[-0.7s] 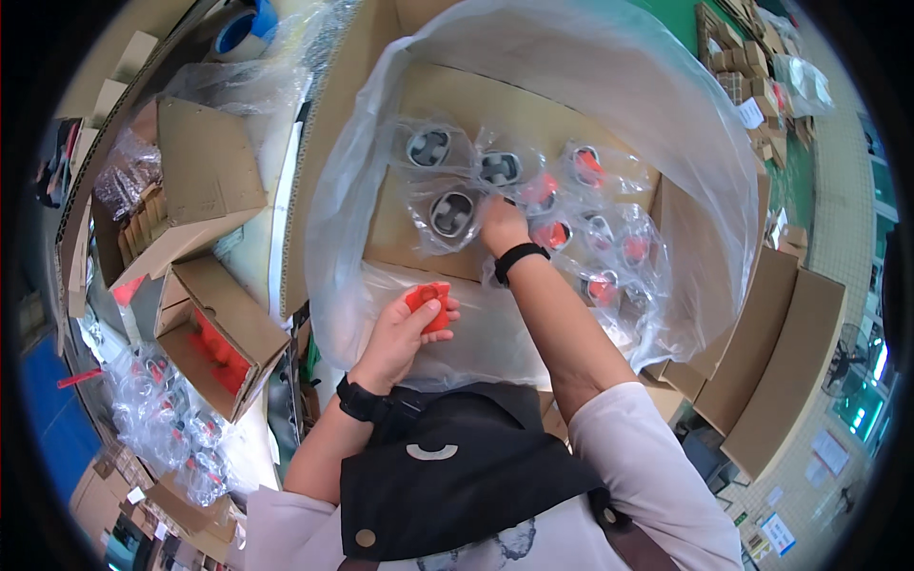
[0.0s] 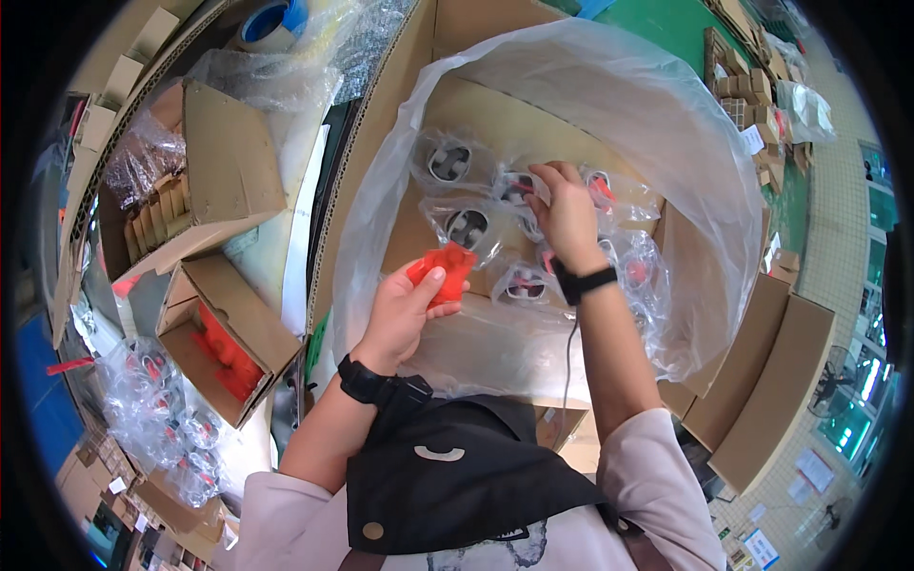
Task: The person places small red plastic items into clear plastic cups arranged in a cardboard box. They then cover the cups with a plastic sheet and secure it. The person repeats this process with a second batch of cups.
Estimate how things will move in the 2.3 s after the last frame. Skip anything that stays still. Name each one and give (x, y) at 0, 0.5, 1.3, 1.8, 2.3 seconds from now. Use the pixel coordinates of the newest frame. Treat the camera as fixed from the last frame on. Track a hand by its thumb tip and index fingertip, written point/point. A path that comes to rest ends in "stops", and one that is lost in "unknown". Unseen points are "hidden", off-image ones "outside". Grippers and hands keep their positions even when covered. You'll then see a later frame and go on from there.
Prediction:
bunch of red plastic packets: (444, 271) (411, 228) (380, 348) hidden hidden
left hand: (440, 269)/(451, 257) (417, 219)/(424, 210) (383, 344)/(403, 336) (421, 389)/(388, 321) (529, 285)/(541, 216)
right hand: (529, 184)/(537, 168) (487, 239)/(483, 220) (551, 341)/(550, 324) (641, 348)/(674, 330) (580, 272)/(630, 233)

